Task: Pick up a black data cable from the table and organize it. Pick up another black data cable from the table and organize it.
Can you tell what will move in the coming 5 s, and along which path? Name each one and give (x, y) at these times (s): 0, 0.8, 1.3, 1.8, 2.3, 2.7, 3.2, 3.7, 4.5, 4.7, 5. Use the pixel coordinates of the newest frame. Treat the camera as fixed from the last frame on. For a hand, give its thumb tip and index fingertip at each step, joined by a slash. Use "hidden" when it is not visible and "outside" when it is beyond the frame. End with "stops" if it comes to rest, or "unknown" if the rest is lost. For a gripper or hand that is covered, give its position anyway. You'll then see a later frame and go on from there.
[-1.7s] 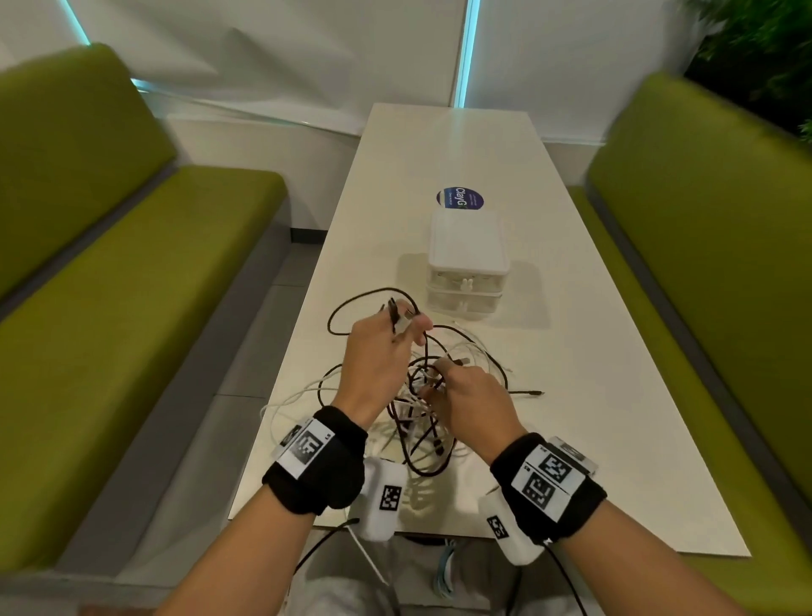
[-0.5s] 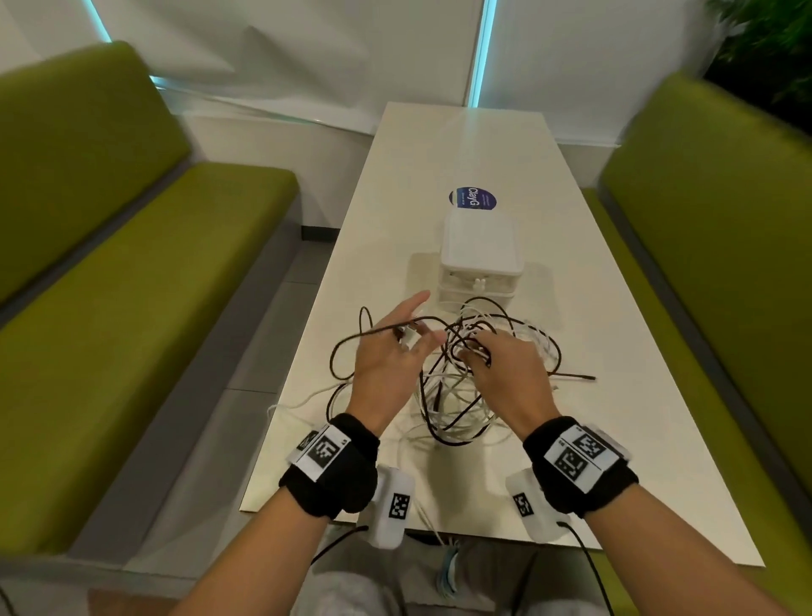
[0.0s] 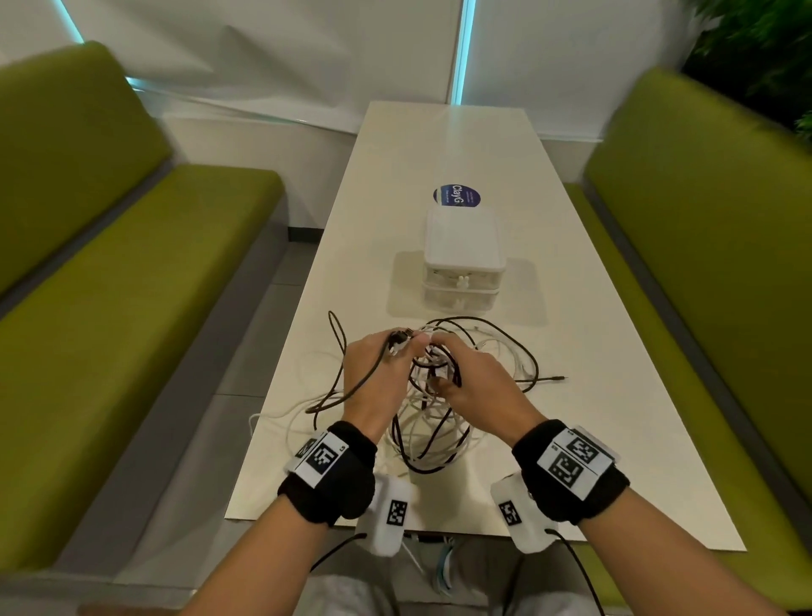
black data cable: (349, 387) (345, 415) (344, 418) (342, 393) (334, 420) (291, 376) (259, 333) (245, 403) (252, 402) (304, 459) (337, 330)
black data cable: (429, 451) (419, 472) (417, 475) (413, 489) (411, 489) (408, 503) (408, 503) (408, 503) (393, 481) (373, 416) (388, 367)
tangle of white and black cables: (441, 391) (437, 398) (435, 401) (441, 406) (435, 410) (431, 412) (434, 410) (453, 390) (453, 390) (453, 390) (453, 377)
left hand: (425, 333)/(427, 339) (423, 344)/(422, 351) (415, 342)/(415, 356) (426, 362)/(436, 363) (405, 347)/(414, 351) (343, 337)/(366, 340) (190, 332)/(196, 373) (237, 347)/(253, 378) (349, 458)/(332, 446) (364, 399)/(344, 395) (384, 347)/(382, 340)
right hand: (429, 378)/(426, 340) (429, 372)/(432, 380) (437, 362)/(449, 385) (428, 364)/(443, 395) (428, 377)/(440, 409) (453, 348)/(460, 377) (434, 356)/(436, 352) (367, 421)/(385, 415) (363, 437)/(374, 418) (349, 436)/(369, 435) (382, 377)/(386, 395)

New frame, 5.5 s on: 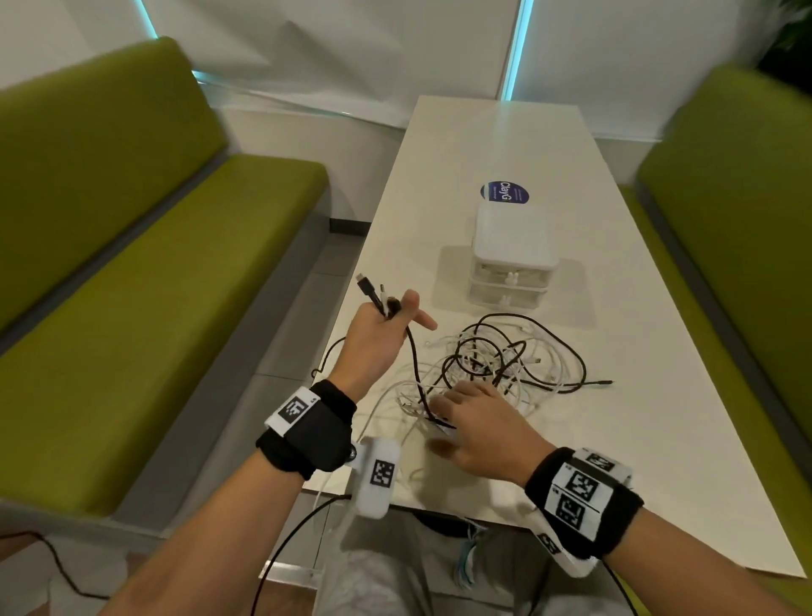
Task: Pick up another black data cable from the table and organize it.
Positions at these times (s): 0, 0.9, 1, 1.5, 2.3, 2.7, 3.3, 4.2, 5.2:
black data cable: (370, 295) (340, 280) (330, 279) (327, 285) (369, 299) (372, 310) (389, 320) (320, 371) (344, 297)
black data cable: (416, 375) (419, 354) (413, 360) (426, 340) (420, 375) (428, 376) (436, 403) (442, 402) (396, 372)
tangle of white and black cables: (495, 366) (494, 367) (482, 372) (506, 352) (519, 350) stops
left hand: (414, 281)/(436, 326) (382, 266)/(396, 308) (371, 265)/(382, 305) (366, 270)/(388, 310) (418, 282)/(438, 329) (412, 291)/(440, 320) (416, 331)/(426, 348) (428, 356)/(445, 354) (364, 272)/(375, 332)
right hand: (423, 443)/(437, 417) (435, 363)/(430, 377) (460, 342)/(450, 356) (581, 318)/(574, 312) (424, 384)/(435, 382) (442, 373)/(418, 341) (413, 322)/(398, 310) (387, 328)/(380, 317) (425, 376)/(410, 377)

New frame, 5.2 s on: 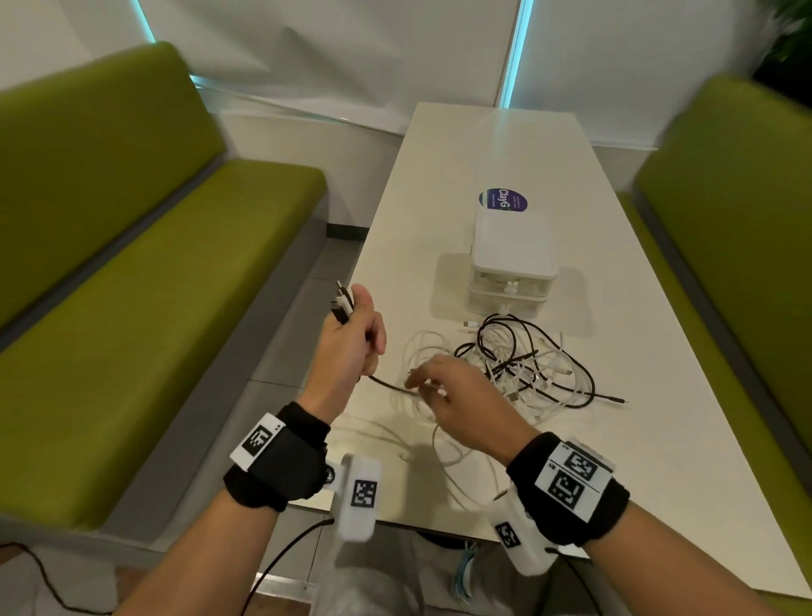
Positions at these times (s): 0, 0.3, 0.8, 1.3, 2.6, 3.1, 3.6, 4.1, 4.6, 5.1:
black data cable: (340, 309) (318, 288) (412, 328) (329, 301) (446, 338) (399, 302) (380, 312) (393, 319) (391, 311) (367, 314)
black data cable: (393, 386) (401, 381) (447, 341) (420, 315) (475, 345) (458, 316) (446, 329) (446, 354) (450, 327) (432, 337)
tangle of white and black cables: (514, 368) (498, 371) (481, 388) (471, 385) (493, 383) (484, 370) (486, 379) (475, 380) (467, 383) (476, 370)
left hand: (360, 283)/(371, 345) (341, 259)/(358, 324) (434, 316)/(422, 353) (354, 264)/(383, 310) (427, 338)/(452, 327) (383, 303)/(416, 293) (366, 319)/(393, 307) (376, 330)/(410, 312) (380, 295)/(409, 298) (352, 316)/(375, 298)
right hand: (422, 389)/(407, 390) (437, 406)/(443, 406) (442, 353)/(441, 360) (466, 361)/(468, 373) (479, 364)/(482, 368) (485, 342)/(483, 332) (523, 352)/(512, 335) (517, 382)/(503, 353) (482, 353)/(474, 347) (513, 351)/(510, 359)

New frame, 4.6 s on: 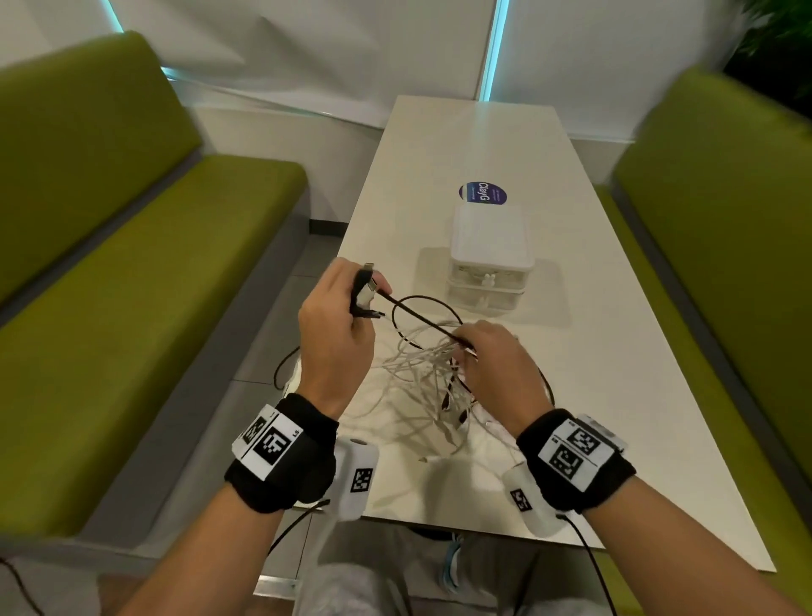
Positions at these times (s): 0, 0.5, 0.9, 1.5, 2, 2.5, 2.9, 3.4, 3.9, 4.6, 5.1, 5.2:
black data cable: (363, 305) (342, 309) (317, 374) (395, 301) (346, 293) (327, 372) (314, 374) (354, 307) (332, 303) (324, 382) stops
black data cable: (425, 320) (409, 330) (451, 334) (442, 313) (430, 280) (365, 302) (333, 328) (422, 305) (417, 274) (414, 311) stops
tangle of white and black cables: (441, 375) (451, 362) (452, 370) (453, 377) (464, 366) (464, 386) (459, 385) (452, 377) (449, 378) (481, 380) (468, 375) (473, 383)
left hand: (352, 289)/(382, 291) (327, 311)/(350, 292) (425, 350)/(453, 316) (394, 288)/(419, 296) (354, 285)/(369, 289) (428, 349)/(468, 303) (413, 331)/(436, 326) (368, 272)/(389, 285) (343, 280)/(358, 267) (473, 365)/(461, 348) (469, 356)/(459, 345) (477, 357)/(474, 349)
right hand: (459, 346)/(451, 339) (489, 342)/(487, 351) (471, 344)/(464, 344) (462, 347)/(467, 352) (480, 350)/(485, 360) (474, 343)/(467, 338) (453, 377)/(460, 349) (468, 380)/(464, 351) (469, 348)/(462, 350) (492, 299)/(483, 316) (504, 289)/(487, 293) (499, 288)/(480, 295)

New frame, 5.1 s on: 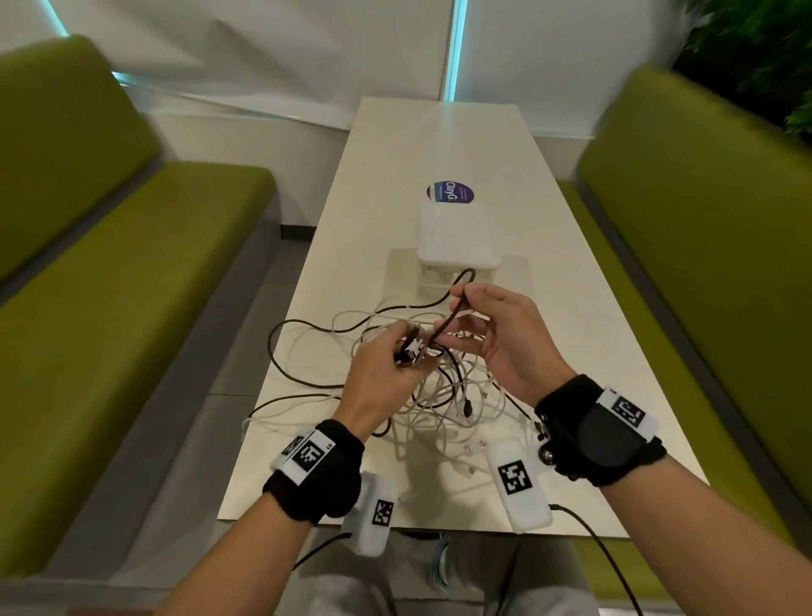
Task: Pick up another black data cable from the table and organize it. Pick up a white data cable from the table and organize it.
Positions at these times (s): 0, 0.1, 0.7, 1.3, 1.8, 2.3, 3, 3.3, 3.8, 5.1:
black data cable: (292, 398) (290, 396) (282, 386) (291, 388) (268, 394) (189, 312) (288, 367) (343, 344) (261, 314) (290, 304)
black data cable: (381, 311) (379, 314) (383, 275) (390, 295) (381, 290) (278, 326) (310, 325) (324, 315) (288, 336) (294, 288)
left hand: (438, 356)/(428, 346) (445, 356)/(441, 348) (410, 307)/(412, 308) (424, 306)/(405, 329) (392, 325)/(385, 334) (235, 293)/(231, 300) (302, 353)/(305, 352) (323, 343)/(338, 318) (249, 315)/(247, 310) (305, 278)/(325, 317)
right hand: (467, 287)/(450, 292) (461, 287)/(444, 295) (429, 364)/(429, 349) (424, 363)/(423, 348) (391, 364)/(390, 352) (375, 372)/(376, 371) (358, 373)/(359, 371) (360, 384)/(359, 378) (369, 393)/(368, 382) (393, 512)/(393, 489)

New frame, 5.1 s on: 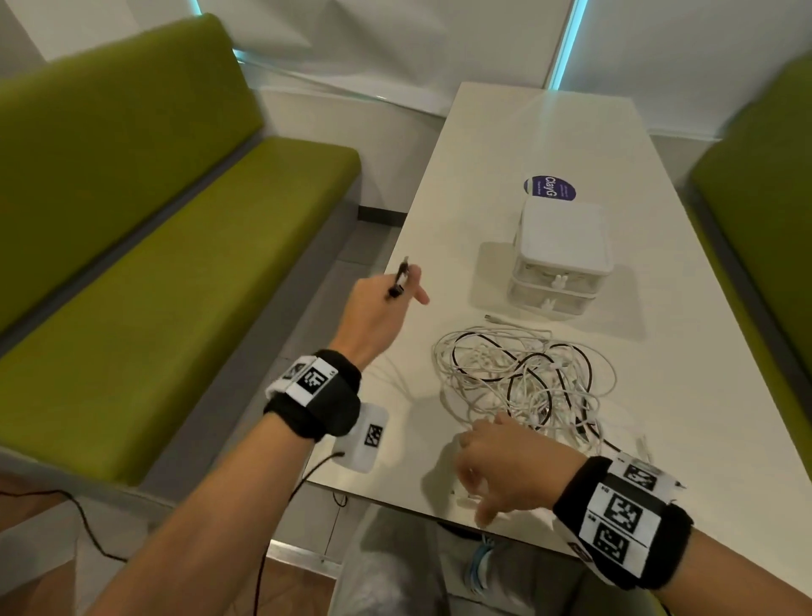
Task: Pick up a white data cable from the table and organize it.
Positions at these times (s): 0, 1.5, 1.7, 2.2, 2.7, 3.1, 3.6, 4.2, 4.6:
black data cable: (397, 286) (385, 387) (386, 387) (384, 380) (372, 391) (398, 308) (389, 383) (385, 383) (379, 389)
black data cable: (403, 271) (396, 370) (396, 368) (392, 364) (381, 372) (403, 287) (396, 377) (395, 379) (387, 380)
white data cable: hidden (502, 418) (493, 385) (477, 389) (499, 383) (459, 294) (499, 364) (498, 380) (495, 393)
tangle of white and black cables: (523, 378) (523, 378) (523, 378) (555, 360) (564, 356) (559, 353) (568, 362) (559, 377) (565, 381)
left hand: (417, 262)/(428, 304) (509, 358)/(498, 397) (487, 337)/(515, 372) (481, 309)/(507, 359) (493, 373)/(490, 403) (416, 276)/(451, 294) (484, 373)/(521, 309) (481, 386)/(535, 354) (476, 407)/(506, 395)
right hand: (472, 511)/(472, 487) (508, 370)/(494, 349) (511, 393)/(518, 343) (494, 390)/(490, 390) (505, 399)/(512, 391) (538, 357)/(526, 372) (518, 378)/(502, 392) (518, 391)/(508, 405) (510, 418)/(511, 434)

